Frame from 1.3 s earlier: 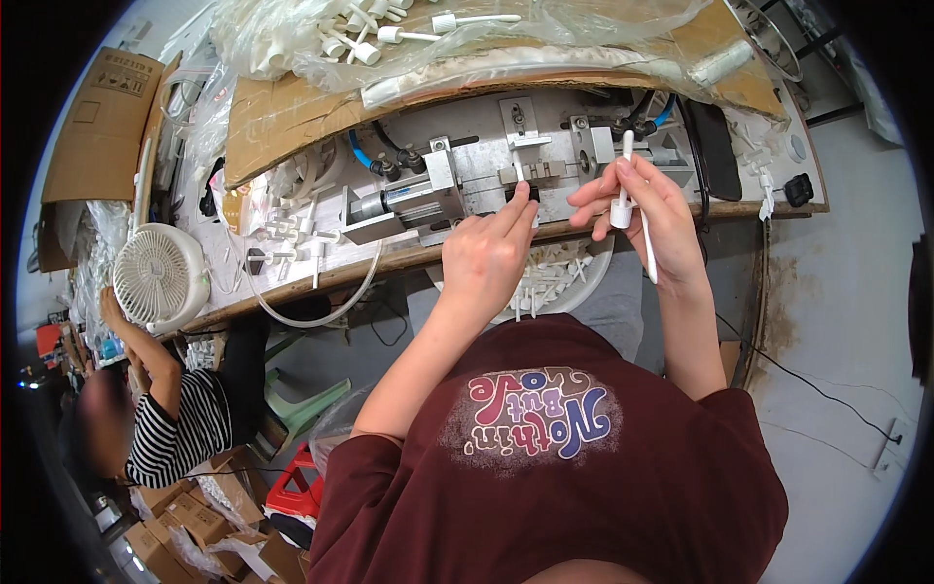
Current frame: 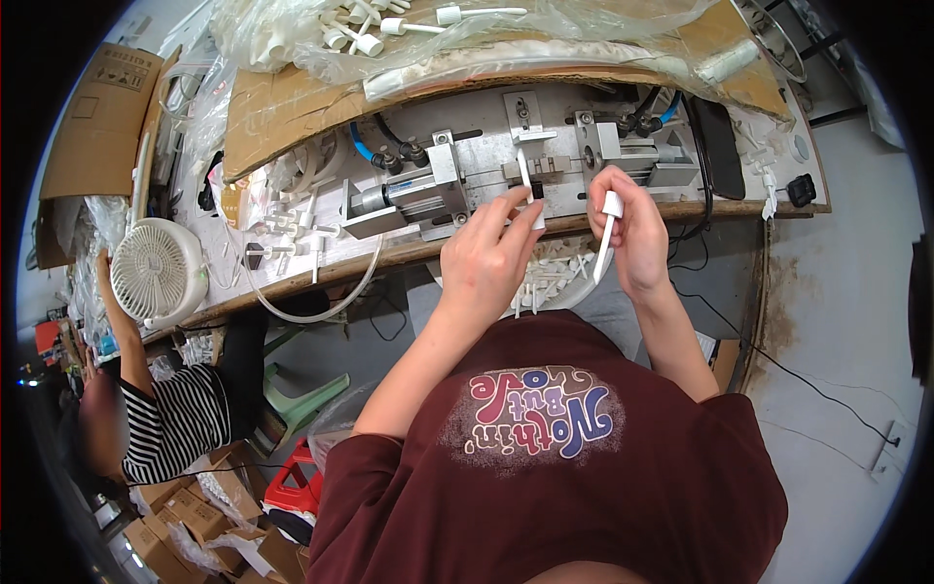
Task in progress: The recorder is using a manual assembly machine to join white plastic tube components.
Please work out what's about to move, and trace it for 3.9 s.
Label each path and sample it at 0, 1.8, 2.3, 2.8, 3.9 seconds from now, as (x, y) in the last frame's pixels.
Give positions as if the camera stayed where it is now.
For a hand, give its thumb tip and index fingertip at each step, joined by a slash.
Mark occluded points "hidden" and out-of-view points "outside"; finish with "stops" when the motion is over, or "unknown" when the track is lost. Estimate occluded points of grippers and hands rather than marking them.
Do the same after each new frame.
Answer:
white plastic tube with cap: (607, 234) (524, 160) (523, 164) hidden hidden
white plastic tube with cap: (474, 13) (474, 13) (483, 15) (555, 78) (492, 165)
white plastic tube with cap: (409, 26) (409, 26) (450, 72) (503, 143) (520, 157)
left hand: (533, 230)/(534, 205) (445, 51)/(470, 18) (429, 34)/(468, 7) (545, 138)/(541, 84) (501, 219)/(500, 173)
right hand: (617, 175)/(599, 209) (536, 220)/(532, 206) (534, 228)/(533, 210) (547, 227)/(554, 190) (540, 221)/(536, 210)

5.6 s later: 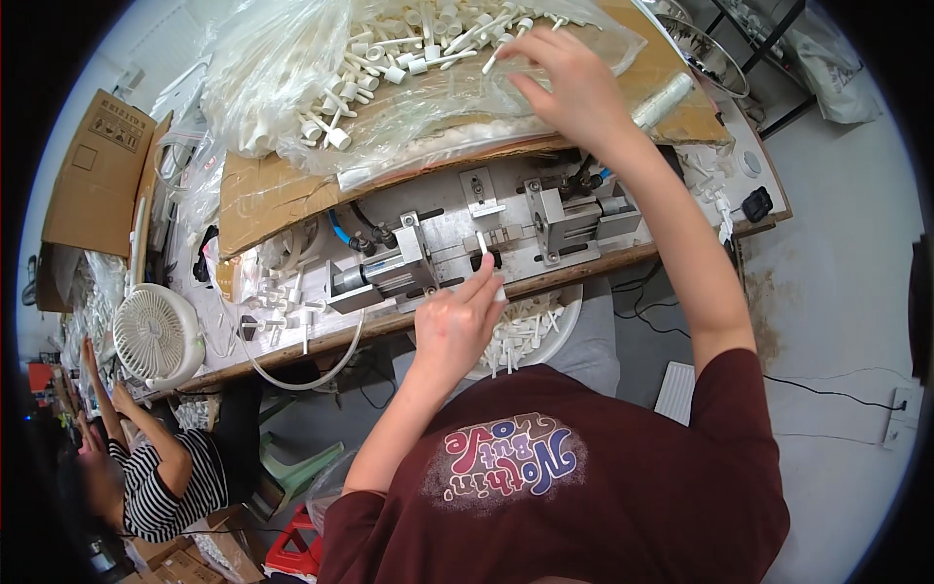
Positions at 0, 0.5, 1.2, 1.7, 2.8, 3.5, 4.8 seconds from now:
white plastic tube with cap: hidden hidden hidden hidden (480, 254) (481, 233) hidden
white plastic tube with cap: hidden hidden hidden hidden (539, 257) (535, 276) (481, 235)
white plastic tube with cap: hidden hidden hidden hidden (554, 201) (556, 216) (573, 234)
white plastic tube with cap: hidden hidden hidden (531, 41) (586, 227) (581, 242) (595, 256)
left hand: (499, 304)/(497, 281) (498, 369)/(495, 322) (511, 362)/(522, 323) (508, 355)/(519, 316) (489, 301)/(487, 274) (495, 291)/(494, 268) (495, 287)/(495, 267)
right hand: (518, 73)/(502, 53) (514, 48)/(476, 28) (450, 89)/(459, 79) (504, 38)/(490, 50) (568, 212)/(553, 231) (567, 226)/(562, 250) (582, 237)/(560, 249)

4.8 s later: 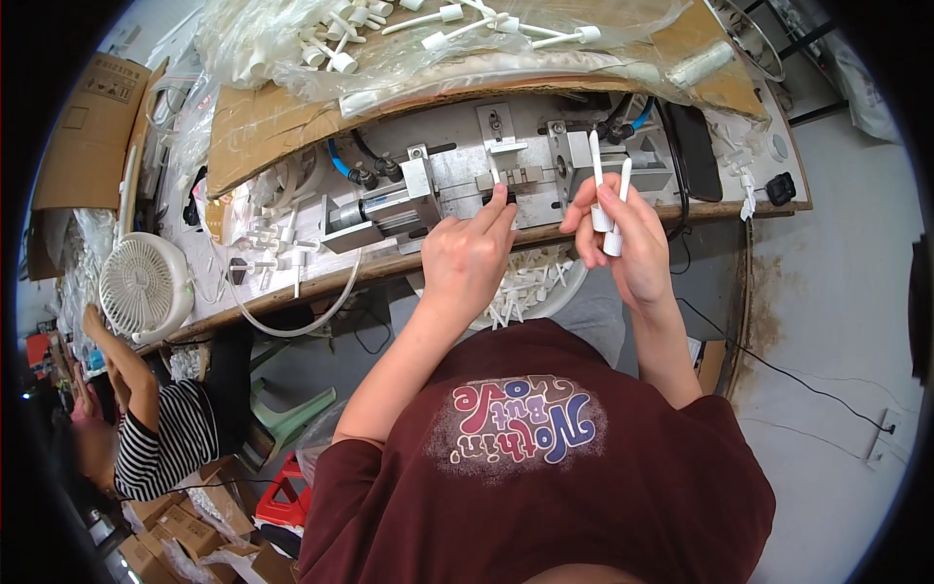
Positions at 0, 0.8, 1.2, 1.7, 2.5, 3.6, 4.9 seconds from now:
white plastic tube with cap: (598, 182) (534, 215) (498, 188) (496, 178) hidden hidden hidden
white plastic tube with cap: (620, 209) (559, 226) (592, 226) (591, 224) (500, 184) hidden hidden
white plastic tube with cap: hidden hidden hidden hidden hidden (540, 241) (499, 184)
white plastic tube with cap: hidden hidden hidden hidden hidden (566, 190) (573, 225)
left hand: (506, 232)/(507, 211) (526, 261)/(523, 235) (502, 239)/(508, 217) (508, 235)/(509, 212) (510, 240)/(509, 217) (539, 269)/(536, 221) (535, 260)/(536, 221)
right hand: (609, 187)/(582, 197) (541, 221)/(519, 222) (592, 193)/(567, 219) (594, 198)/(567, 214) (562, 16)/(549, 4) (562, 224)/(555, 199) (577, 192)/(581, 204)

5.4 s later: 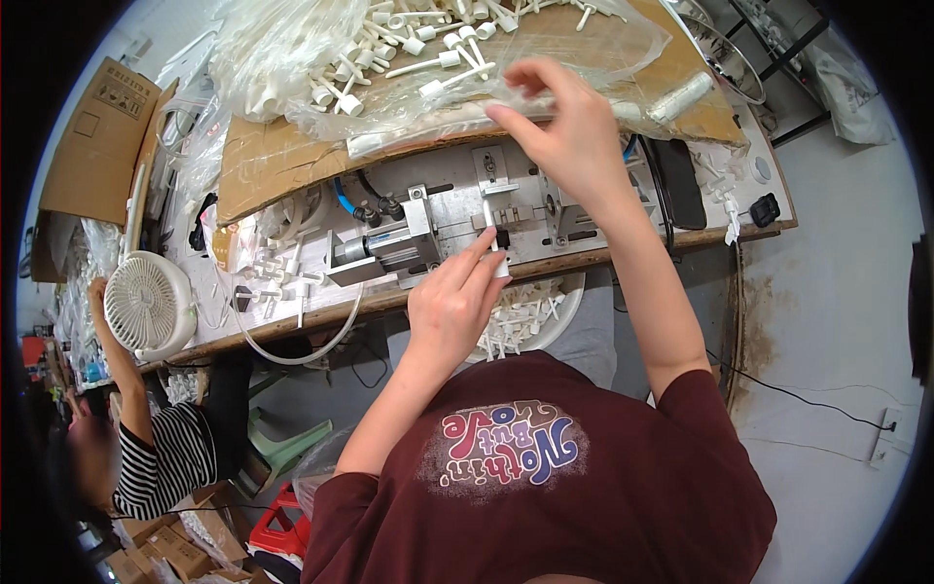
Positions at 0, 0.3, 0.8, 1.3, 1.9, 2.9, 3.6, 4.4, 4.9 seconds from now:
white plastic tube with cap: (492, 234) (491, 213) (491, 212) (492, 210) hidden hidden hidden hidden hidden
white plastic tube with cap: hidden hidden hidden hidden (487, 263) (489, 244) (489, 213) hidden hidden
white plastic tube with cap: hidden hidden hidden hidden (516, 263) (543, 252) (538, 253) (528, 301) (493, 226)
white plastic tube with cap: hidden hidden hidden hidden (553, 278) (590, 274) (583, 274) (587, 290) (586, 263)
white plastic tube with cap: hidden hidden hidden hidden hidden (572, 242) (562, 242) (564, 265) (571, 224)
left hand: (499, 278)/(497, 256) (501, 270)/(501, 248) (501, 271)/(501, 249) (499, 272)/(500, 249) (486, 278)/(476, 207) (494, 287)/(492, 257) (497, 270)/(499, 247) (500, 340)/(502, 279) (500, 274)/(502, 251)
right hand: (494, 103)/(513, 71) (445, 42)/(463, 23) (416, 108)/(434, 77) (451, 81)/(448, 65) (558, 268)/(534, 255) (585, 248)/(561, 234) (580, 248)/(554, 235) (580, 268)/(555, 253) (584, 234)/(562, 219)

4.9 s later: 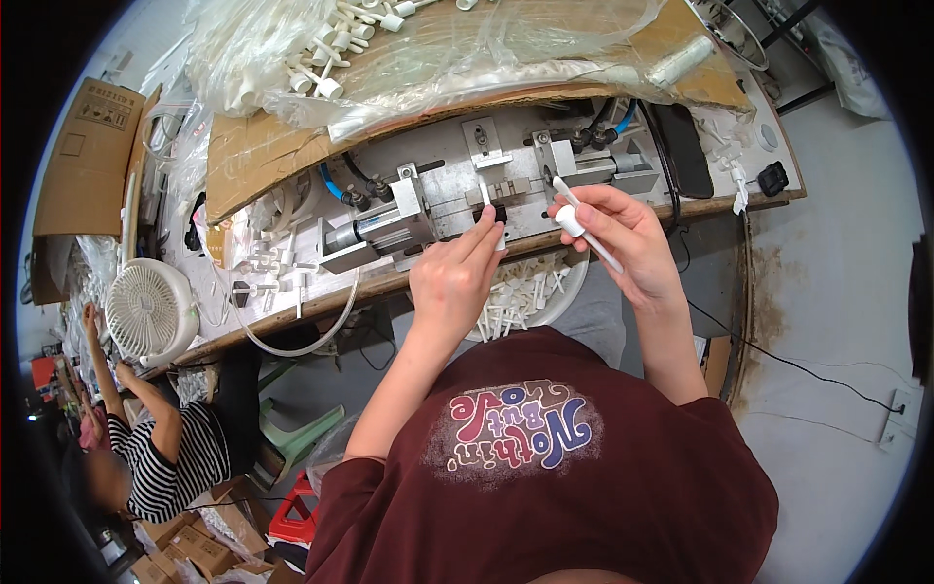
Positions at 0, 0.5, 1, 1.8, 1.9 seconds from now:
white plastic tube with cap: (587, 237) (567, 218) (502, 221) (482, 188) (483, 187)
white plastic tube with cap: (569, 196) (577, 205) (502, 262) (568, 207) (569, 203)
left hand: (498, 250)/(498, 227) (495, 249)/(495, 225) (496, 241)/(520, 227) (496, 250)/(496, 228) (495, 250)/(495, 227)
right hand: (583, 205)/(559, 191) (576, 218)/(563, 196) (528, 260)/(520, 236) (561, 232)/(569, 217) (562, 232)/(569, 212)

